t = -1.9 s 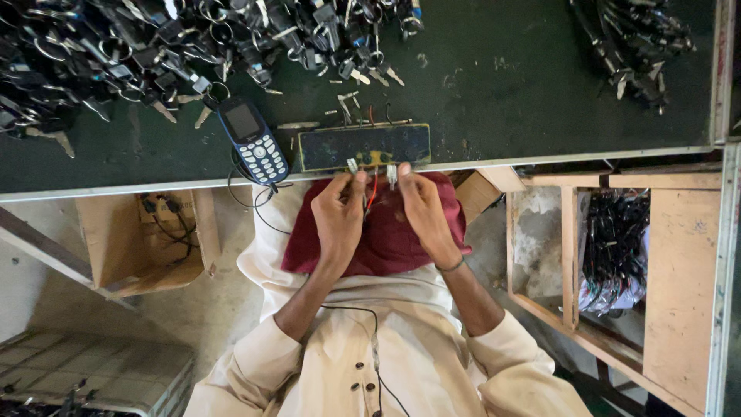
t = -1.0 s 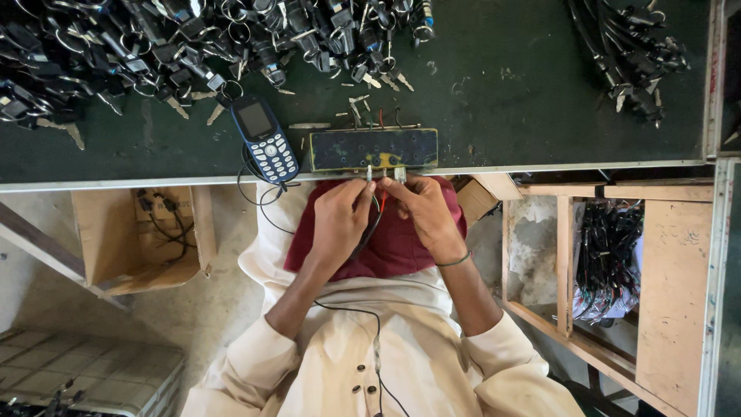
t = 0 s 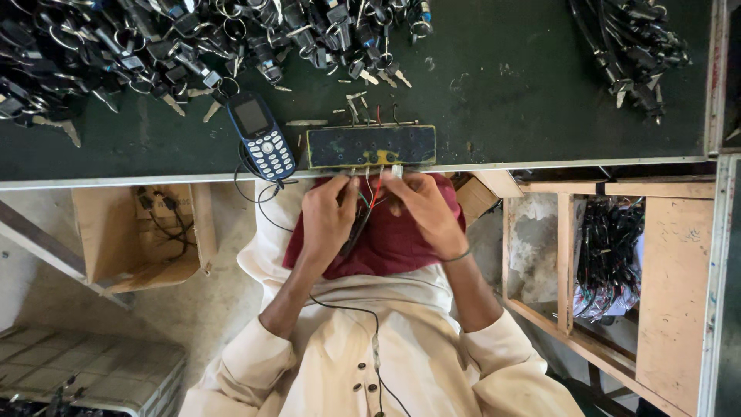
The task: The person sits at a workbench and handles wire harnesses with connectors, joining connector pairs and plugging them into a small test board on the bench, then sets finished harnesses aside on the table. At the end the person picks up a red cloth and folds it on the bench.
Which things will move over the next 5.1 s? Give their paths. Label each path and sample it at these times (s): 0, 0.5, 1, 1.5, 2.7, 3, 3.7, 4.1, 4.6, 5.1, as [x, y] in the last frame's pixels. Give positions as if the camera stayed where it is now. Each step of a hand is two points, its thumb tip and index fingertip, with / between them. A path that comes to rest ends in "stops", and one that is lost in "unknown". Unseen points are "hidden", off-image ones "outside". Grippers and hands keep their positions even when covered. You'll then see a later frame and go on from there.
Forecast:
black ignition switch wire harness with keys: [361, 220] [369, 206] [387, 237] [367, 224] [361, 233] [366, 240] [352, 229] [499, 336] hidden hidden
left hand: [354, 179]/[349, 193] [361, 176]/[361, 193] [353, 205]/[362, 199] [409, 262]/[425, 236] [435, 264]/[434, 234] [415, 264]/[421, 229] [411, 242]/[410, 217] [444, 320]/[469, 277] outside [228, 183]/[244, 165]
right hand: [388, 176]/[380, 189] [358, 230]/[351, 217] [427, 247]/[423, 244] [440, 266]/[433, 247] [557, 226]/[552, 221] [468, 231]/[442, 208] [438, 203]/[417, 187] [645, 202]/[619, 165] [613, 170]/[596, 158] [612, 36]/outside

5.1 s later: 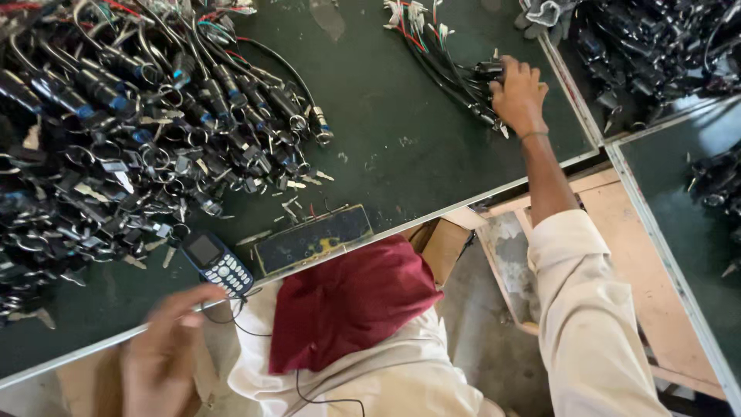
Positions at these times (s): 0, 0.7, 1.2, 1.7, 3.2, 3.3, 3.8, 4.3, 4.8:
black ignition switch wire harness with keys: [461, 76] [464, 82] [500, 123] [361, 270] [367, 299] [361, 301] [358, 310] [318, 327] [326, 327]
left hand: [195, 314]/[206, 292] [346, 346]/[354, 329] [353, 298]/[340, 256] [360, 283]/[370, 281] [360, 301]/[360, 291] [358, 302]/[362, 293] [368, 313]/[366, 315] [328, 317]/[330, 306] [324, 315]/[329, 315]
right hand: [483, 88]/[496, 56] [470, 88]/[472, 61] [461, 171]/[453, 184] [379, 248]/[363, 239] [394, 269]/[381, 269] [389, 271]/[374, 267] [368, 288]/[363, 283] [332, 305]/[326, 307] [338, 304]/[336, 307]

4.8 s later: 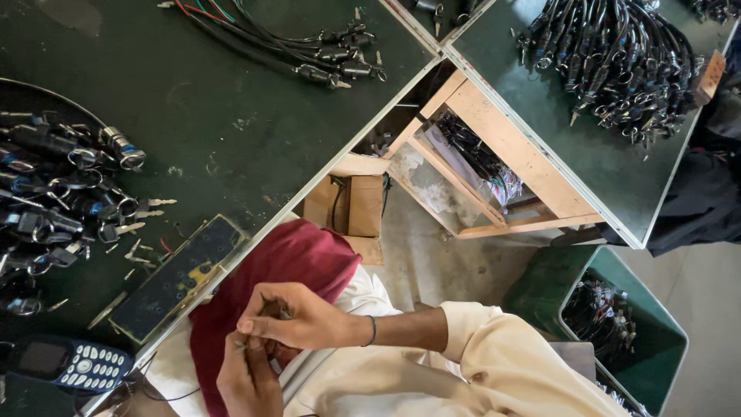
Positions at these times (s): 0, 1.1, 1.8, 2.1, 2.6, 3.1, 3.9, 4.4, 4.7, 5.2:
black ignition switch wire harness with keys: [257, 347] [275, 319] [281, 324] [279, 325] [285, 312] [275, 317] [261, 325] [260, 323] [267, 311] [277, 311]
left hand: [251, 336]/[258, 333] [277, 313]/[284, 318] [285, 309]/[295, 312] [254, 296]/[272, 297] [259, 280]/[274, 281] [250, 277]/[262, 279] [237, 290]/[244, 287] [226, 293]/[227, 290] [230, 288]/[239, 293] [238, 281]/[256, 291]
right hand: [248, 324]/[251, 327] [274, 297]/[269, 298] [275, 300]/[263, 294] [284, 273]/[274, 276] [286, 255]/[283, 267] [267, 262]/[275, 271] [248, 276]/[257, 286] [231, 273]/[243, 282] [245, 271]/[247, 276] [245, 269]/[248, 274]

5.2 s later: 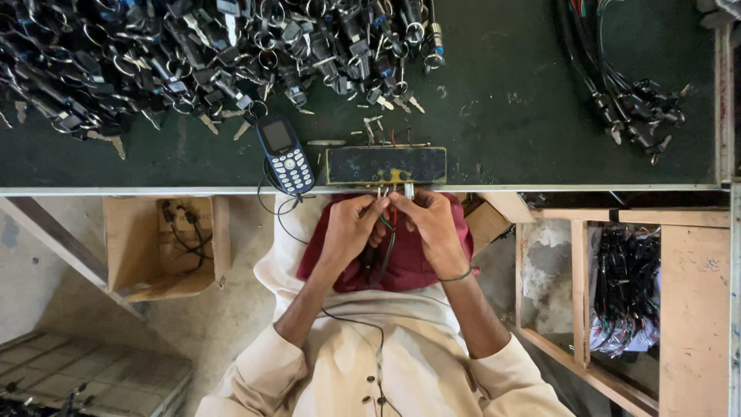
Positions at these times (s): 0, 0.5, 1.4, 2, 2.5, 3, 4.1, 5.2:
black ignition switch wire harness with keys: [386, 246] [382, 248] [373, 246] [375, 248] [380, 236] [389, 254] [372, 249] [361, 254]
left hand: [384, 200]/[385, 218] [380, 200]/[383, 217] [369, 193]/[365, 213] [385, 208]/[385, 224] [386, 196]/[395, 208] [385, 190]/[396, 202] [441, 265]/[437, 245] [422, 265]/[427, 243]
right hand: [396, 197]/[393, 202] [394, 197]/[391, 202] [390, 197]/[389, 201] [390, 195]/[384, 205] [378, 237]/[379, 231] [431, 248]/[425, 232] [571, 200]/[587, 161] [440, 232]/[457, 197]

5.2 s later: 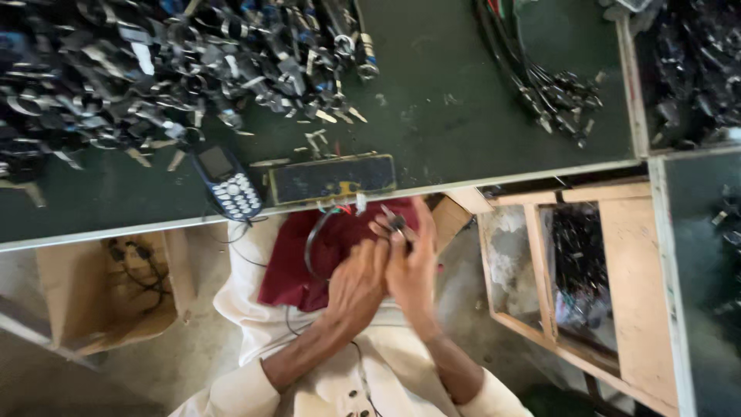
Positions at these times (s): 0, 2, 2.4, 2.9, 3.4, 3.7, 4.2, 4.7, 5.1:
black ignition switch wire harness with keys: hidden [483, 135] [361, 238] [349, 260] [355, 265] [352, 273] [355, 274] [363, 259] [350, 259]
left hand: [387, 271]/[388, 248] [367, 236]/[358, 195] [360, 234]/[372, 233] [349, 237]/[355, 253] [350, 245]/[359, 272] [346, 243]/[354, 265] [351, 250]/[358, 281] [368, 265]/[364, 261] [350, 250]/[342, 240]
right hand: [399, 235]/[411, 199] [472, 211]/[481, 194] [400, 219]/[383, 216] [382, 231]/[368, 216] [367, 236]/[349, 230] [365, 242]/[361, 244] [372, 257]/[356, 248] [367, 245]/[366, 244] [362, 234]/[365, 233]

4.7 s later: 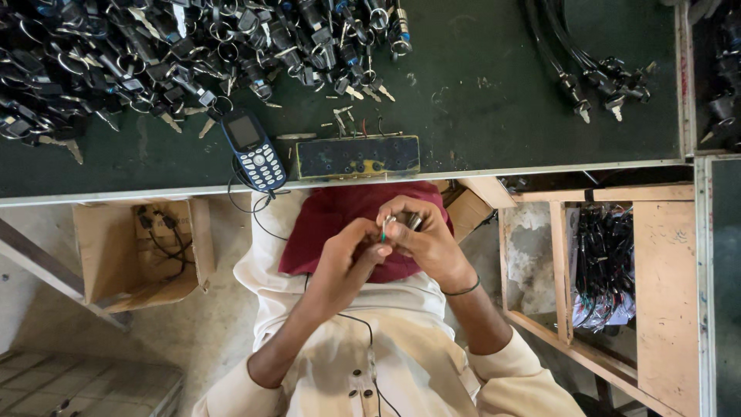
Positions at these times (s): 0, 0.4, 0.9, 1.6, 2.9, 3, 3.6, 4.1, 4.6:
black ignition switch wire harness with keys: [381, 241] [368, 240] [370, 236] [371, 238] [378, 240] [378, 241] [379, 241] [359, 243] [368, 242]
left hand: [386, 247]/[382, 242] [370, 231]/[362, 220] [376, 231]/[366, 222] [373, 227]/[371, 224] [373, 227]/[375, 230] [375, 229]/[376, 230] [380, 228]/[379, 230] [362, 203]/[361, 209] [369, 194]/[363, 203]
right hand: [386, 226]/[385, 226] [382, 216]/[385, 216] [382, 212]/[373, 213] [377, 216]/[367, 218] [387, 220]/[392, 227] [384, 219]/[390, 226] [394, 216]/[394, 226] [404, 220]/[396, 200] [414, 199]/[400, 203]

